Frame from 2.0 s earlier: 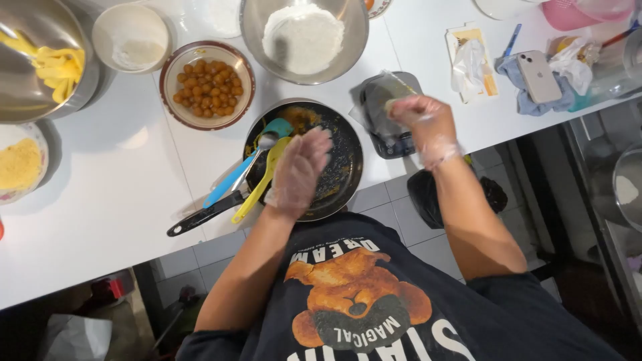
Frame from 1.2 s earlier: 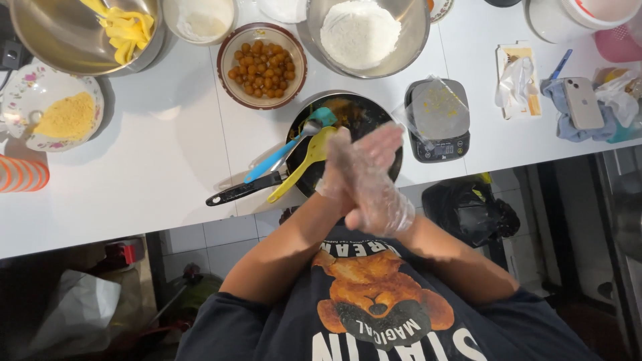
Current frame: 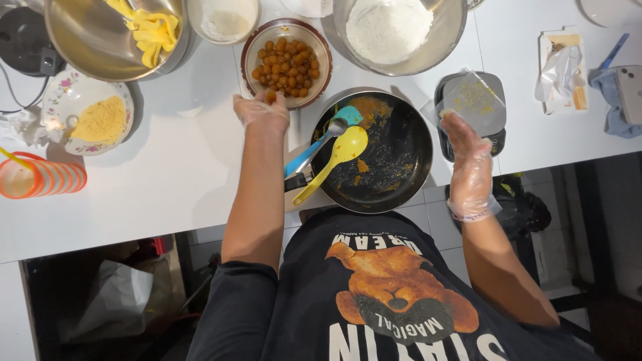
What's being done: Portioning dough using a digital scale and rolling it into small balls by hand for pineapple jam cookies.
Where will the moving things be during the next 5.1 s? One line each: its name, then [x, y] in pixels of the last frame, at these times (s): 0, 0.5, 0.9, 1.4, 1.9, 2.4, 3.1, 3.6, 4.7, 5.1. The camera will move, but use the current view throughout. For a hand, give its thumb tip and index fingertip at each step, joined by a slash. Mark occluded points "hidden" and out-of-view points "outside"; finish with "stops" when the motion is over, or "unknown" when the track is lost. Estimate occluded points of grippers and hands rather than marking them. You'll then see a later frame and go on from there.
small pineapple jam ball: [361, 166] [361, 159] [351, 179] [475, 108] [477, 103] stops
left hand: [233, 98]/[261, 96] [218, 130]/[246, 118] [201, 165]/[229, 147] [196, 170]/[224, 149] [201, 169]/[229, 146] [205, 179]/[229, 156] [181, 202]/[206, 173] [191, 181]/[216, 156] stops
right hand: [490, 148]/[450, 118] [344, 189]/[351, 158] [352, 181]/[350, 179] [476, 110]/[476, 100] [515, 94]/[514, 84] [415, 119]/[411, 110] [382, 130]/[384, 129] [469, 103]/[468, 93] [473, 100]/[474, 99] [483, 103]/[472, 102]

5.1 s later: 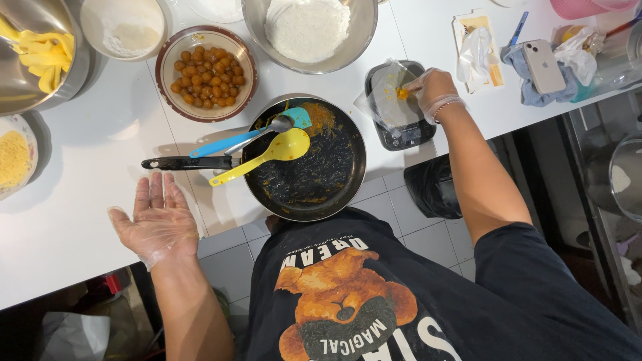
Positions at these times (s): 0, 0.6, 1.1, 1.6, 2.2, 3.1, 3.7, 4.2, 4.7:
small pineapple jam ball: [402, 93] [402, 93] [402, 93] [403, 87] [424, 80] hidden hidden hidden hidden
left hand: [111, 210]/[144, 179] [110, 207]/[144, 177] [114, 204]/[147, 174] [120, 217]/[147, 184] [124, 216]/[152, 183] [292, 115]/[349, 103] [270, 126]/[323, 105] [235, 115]/[286, 90] [231, 106]/[283, 89]
right hand: [416, 89]/[405, 89] [421, 77]/[415, 77] [340, 172]/[311, 164] [400, 92]/[402, 74] [425, 75]/[423, 75] [313, 246]/[292, 155] [302, 227]/[332, 124] [292, 236]/[258, 146] [252, 220]/[224, 132]

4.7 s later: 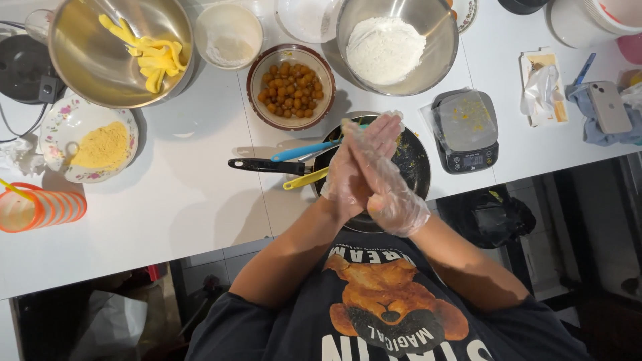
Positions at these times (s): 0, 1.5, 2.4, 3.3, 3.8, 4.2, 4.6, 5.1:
yellow plastic ladle: [313, 178] [313, 178] [313, 178] [340, 173] [352, 184] [362, 199] stops
blue silicone spatula: [321, 146] [321, 146] [321, 146] [334, 153] [341, 152] [347, 192] [355, 196] [355, 196]
metal spoon: [322, 151] [322, 151] [322, 151] [338, 147] [340, 144] [351, 186] stops
left hand: [346, 123]/[387, 111] [293, 150]/[339, 138] [248, 89]/[273, 83] [324, 177]/[308, 163] [314, 175]/[304, 168] [311, 207]/[306, 201] [311, 218]/[302, 195] [298, 227]/[279, 205]
right hand: [375, 227]/[344, 145] [312, 253]/[300, 167] [405, 167]/[407, 149] [367, 154]/[372, 144] [383, 160]/[382, 159] [399, 187]/[399, 185] [373, 160]/[367, 140] [362, 160]/[362, 161]

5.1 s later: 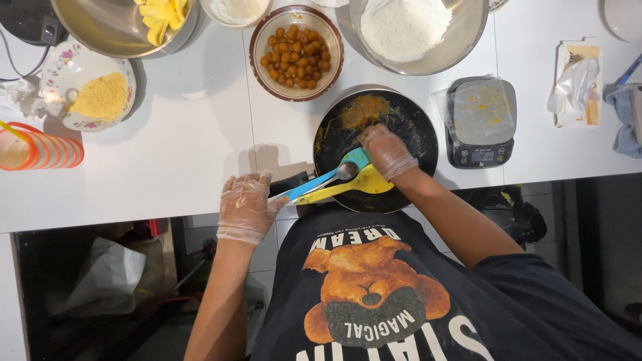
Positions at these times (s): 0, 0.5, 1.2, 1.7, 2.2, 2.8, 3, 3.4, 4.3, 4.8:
small pineapple jam ball: hidden hidden hidden [460, 125] [459, 129] [404, 141] [403, 148] [394, 157] [502, 111] [489, 119]
left hand: [285, 201]/[268, 176] [280, 185]/[270, 155] [249, 172]/[253, 169] [246, 191]/[247, 181] [332, 172]/[325, 135] [400, 158]/[400, 142] [400, 157]/[396, 143] [398, 162]/[396, 152] [362, 145]/[366, 139] [368, 140]/[370, 130]
right hand: [364, 141]/[364, 142] [399, 120]/[400, 113] [386, 134]/[389, 131] [464, 136]/[470, 123] [467, 134]/[474, 122] [404, 160]/[408, 134] [395, 165]/[402, 138] [394, 166]/[395, 154] [504, 116]/[503, 108] [553, 98]/[553, 100]

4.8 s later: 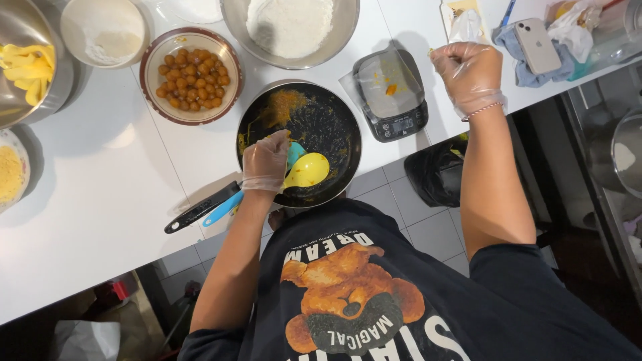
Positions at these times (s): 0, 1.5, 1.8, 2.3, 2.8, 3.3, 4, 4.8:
left hand: [285, 142]/[285, 132] [267, 158]/[262, 147] [308, 146]/[296, 134] [323, 136]/[320, 129] [328, 132]/[323, 126] [308, 137]/[306, 130] [311, 141]/[309, 136] [301, 143]/[305, 130]
right hand: [432, 56]/[433, 58] [306, 155]/[309, 142] [309, 144]/[308, 139] [317, 137]/[317, 132] [345, 126]/[345, 117] [404, 86]/[402, 80] [414, 74]/[405, 73] [392, 88]/[391, 84]

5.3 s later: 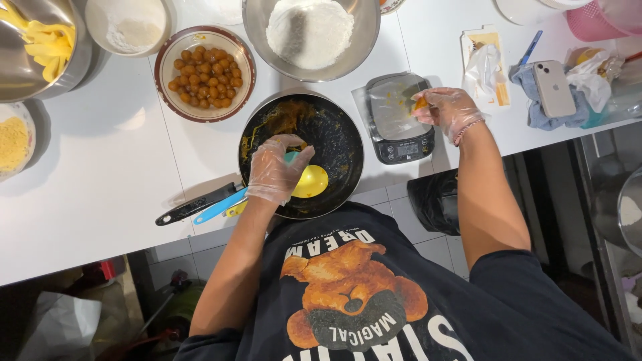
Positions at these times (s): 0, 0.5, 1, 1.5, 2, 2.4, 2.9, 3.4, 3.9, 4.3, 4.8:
small pineapple jam ball: [419, 103] [396, 117] hidden hidden hidden [240, 169] hidden hidden hidden hidden hidden
left hand: [310, 150]/[301, 143] [304, 135]/[327, 126] [272, 135]/[334, 123] [258, 149]/[321, 139] [241, 207]/[306, 138] [199, 156]/[241, 136] [146, 95]/[176, 100] [155, 200]/[156, 185] [185, 223]/[179, 208] [187, 215]/[181, 202] [185, 212]/[178, 199]
right hand: [424, 94]/[418, 95] [424, 92]/[398, 107] [304, 262]/[288, 177] [289, 251]/[274, 164] [260, 265]/[241, 182] [459, 218]/[409, 145] [411, 179]/[394, 160] [313, 157]/[285, 154] [310, 156]/[309, 155] [307, 117]/[313, 107] [309, 120]/[317, 121]

